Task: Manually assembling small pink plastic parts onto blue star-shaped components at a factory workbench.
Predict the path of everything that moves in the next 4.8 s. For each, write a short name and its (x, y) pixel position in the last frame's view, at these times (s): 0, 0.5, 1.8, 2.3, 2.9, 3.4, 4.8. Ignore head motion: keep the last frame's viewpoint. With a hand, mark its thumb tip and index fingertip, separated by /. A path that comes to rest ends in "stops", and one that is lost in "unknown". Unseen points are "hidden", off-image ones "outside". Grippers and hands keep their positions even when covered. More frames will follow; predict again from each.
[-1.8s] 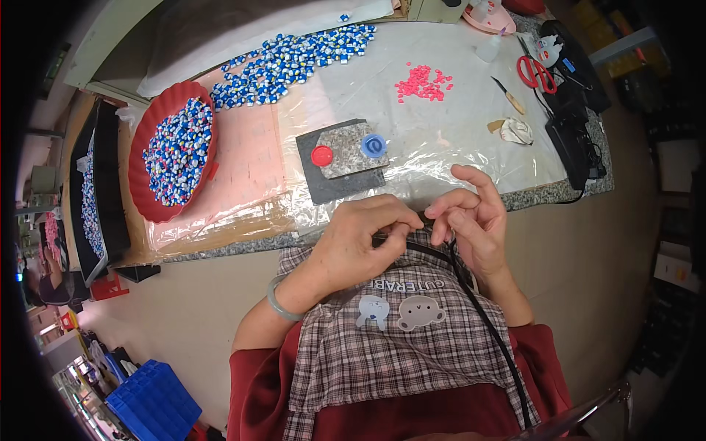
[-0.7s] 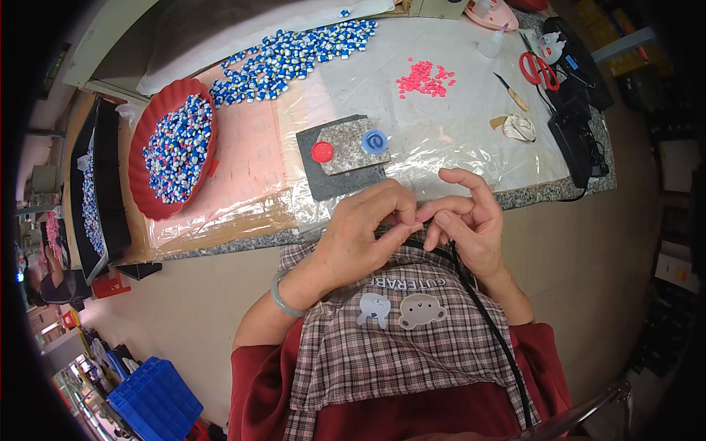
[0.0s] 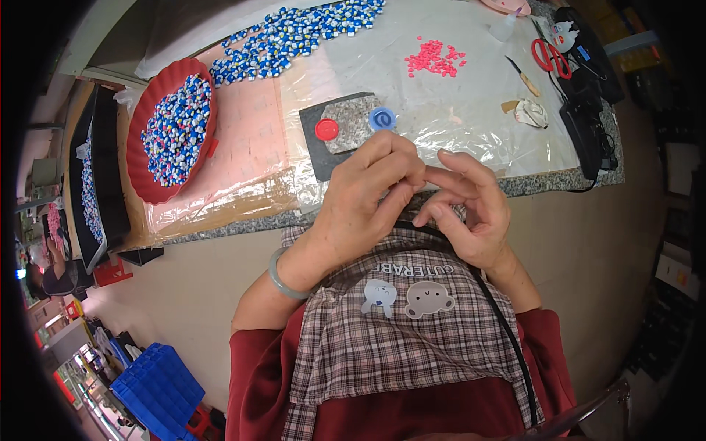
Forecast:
left hand: (410, 184)/(413, 179) (412, 183)/(411, 178) (417, 189)/(414, 184) (416, 198)/(415, 176) (406, 194)/(411, 185) (349, 250)/(363, 247) (398, 251)/(399, 242)
right hand: (433, 206)/(439, 150) (433, 210)/(440, 151) (424, 207)/(429, 169) (434, 209)/(447, 164) (440, 200)/(440, 183) (429, 239)/(421, 235) (502, 252)/(473, 263)

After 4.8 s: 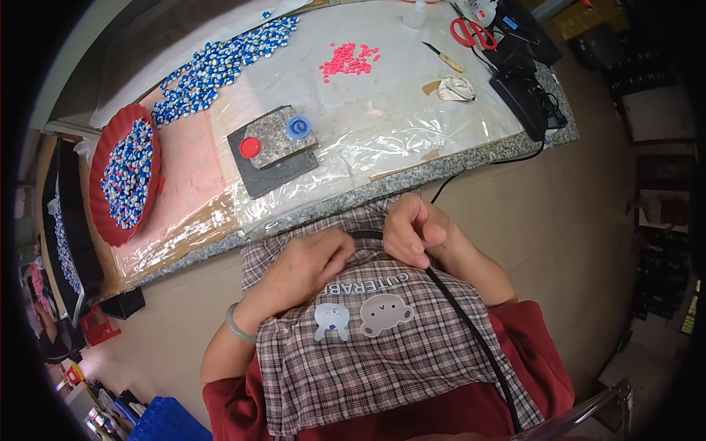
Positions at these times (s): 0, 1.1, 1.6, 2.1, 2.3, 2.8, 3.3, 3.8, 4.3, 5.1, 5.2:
left hand: (344, 253)/(343, 244) (397, 249)/(394, 240) (396, 258)/(387, 249) (398, 247)/(393, 238) (394, 248)/(392, 240) (397, 242)/(390, 235) (394, 243)/(388, 237) (395, 243)/(390, 236) (394, 241)/(385, 232) (399, 244)/(397, 236) (398, 245)/(395, 239)
right hand: (444, 228)/(419, 248) (388, 235)/(382, 242) (387, 246)/(399, 243) (385, 236)/(405, 235) (386, 236)/(402, 235) (389, 230)/(403, 232) (389, 229)/(402, 232) (389, 232)/(400, 235) (387, 227)/(400, 234) (393, 232)/(381, 238) (391, 232)/(381, 237)

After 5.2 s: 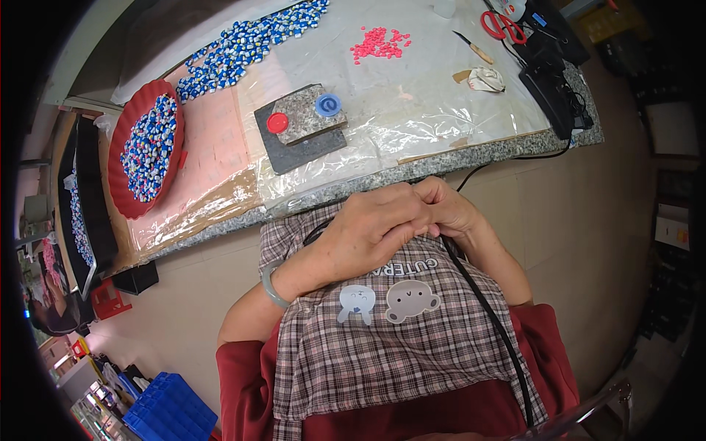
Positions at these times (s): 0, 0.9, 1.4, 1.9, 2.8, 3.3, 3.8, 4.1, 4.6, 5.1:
left hand: (423, 229)/(421, 223) (415, 222)/(413, 212) (415, 217)/(412, 210) (417, 210)/(413, 202) (415, 215)/(413, 205) (391, 190)/(402, 188) (407, 206)/(412, 194) (403, 212)/(405, 205) (402, 208)/(400, 207) (402, 206)/(401, 203)
right hand: (417, 216)/(406, 222) (412, 206)/(417, 214) (415, 197)/(412, 212) (421, 193)/(412, 211) (419, 195)/(415, 212) (430, 188)/(421, 214) (418, 194)/(406, 209) (412, 200)/(412, 219) (411, 195)/(405, 217) (429, 192)/(425, 221)

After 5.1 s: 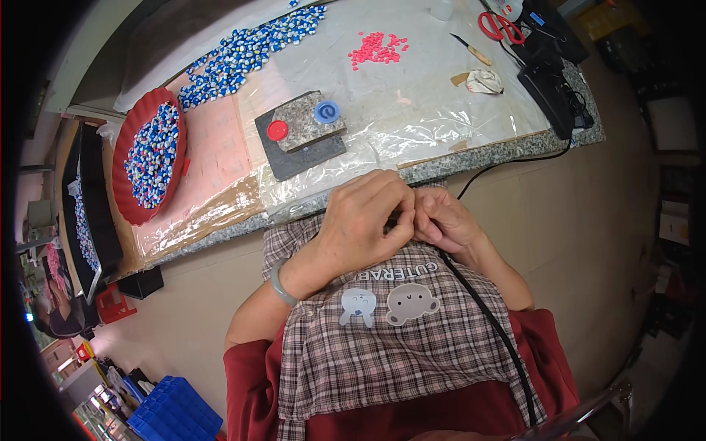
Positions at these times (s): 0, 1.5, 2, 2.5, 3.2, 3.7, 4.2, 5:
left hand: (402, 210)/(400, 208) (420, 205)/(431, 194) (440, 210)/(445, 191) (432, 200)/(436, 182) (423, 197)/(421, 192) (420, 195)/(415, 195) stops
right hand: (429, 196)/(425, 224) (471, 204)/(454, 239) (466, 179)/(453, 256) (458, 175)/(439, 258) (442, 180)/(405, 220) (440, 180)/(410, 225) (439, 180)/(409, 227) (434, 177)/(421, 226)

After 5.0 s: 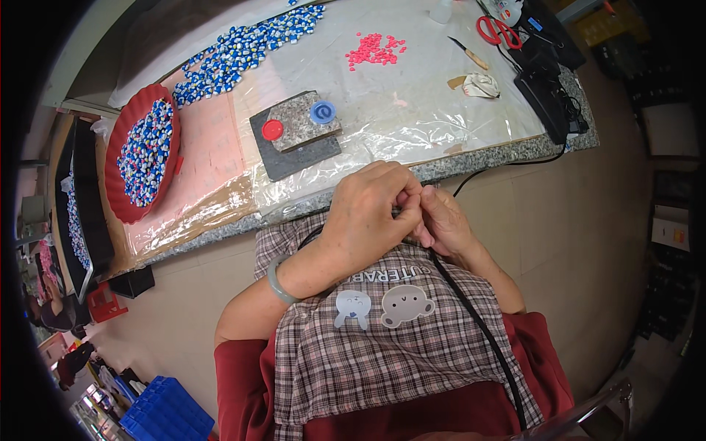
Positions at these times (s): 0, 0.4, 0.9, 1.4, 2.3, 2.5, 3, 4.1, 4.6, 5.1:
small blue and white plastic component: hidden hidden hidden hidden hidden hidden hidden (282, 47) (296, 62) (317, 73)
left hand: (412, 198)/(407, 194) (410, 202)/(409, 196) (413, 201)/(410, 195) (422, 200)/(424, 190) (254, 89)/(259, 80) (271, 43)/(281, 31) (310, 36)/(313, 27) (279, 53)/(287, 44) (291, 68)/(304, 58) (330, 74)/(345, 60)
right hand: (430, 180)/(416, 229) (429, 182)/(413, 229) (434, 179)/(435, 234) (427, 189)/(440, 235) (423, 58)/(415, 45) (418, 50)/(405, 33) (414, 64)/(400, 55) (398, 82)/(398, 75) (389, 85)/(390, 79) (384, 72)/(389, 63)

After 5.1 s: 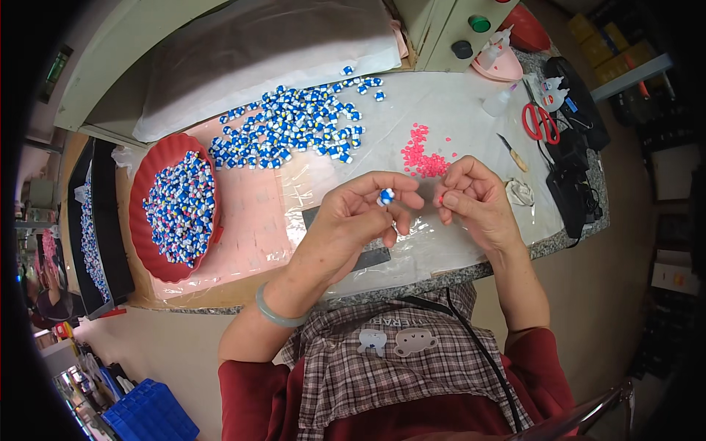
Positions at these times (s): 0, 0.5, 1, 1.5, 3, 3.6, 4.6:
small blue and white plastic component: (386, 197) (404, 215) (398, 223) (379, 225) (351, 244) (369, 238) (396, 244)
tiny pink plastic part: (442, 200) (436, 216) (428, 233) (432, 230) (401, 229) (411, 233) (413, 250)
left hand: (400, 205)/(414, 186) (424, 227)/(425, 221) (419, 234)/(418, 230) (383, 239)/(403, 224) (348, 249)/(358, 224) (364, 246)/(372, 229) (391, 254)/(398, 235)
right hand: (444, 195)/(449, 182) (437, 223)/(446, 212) (433, 238)/(434, 232) (433, 232)/(433, 234) (403, 229)/(407, 231) (413, 238)/(418, 237) (414, 256)/(418, 255)

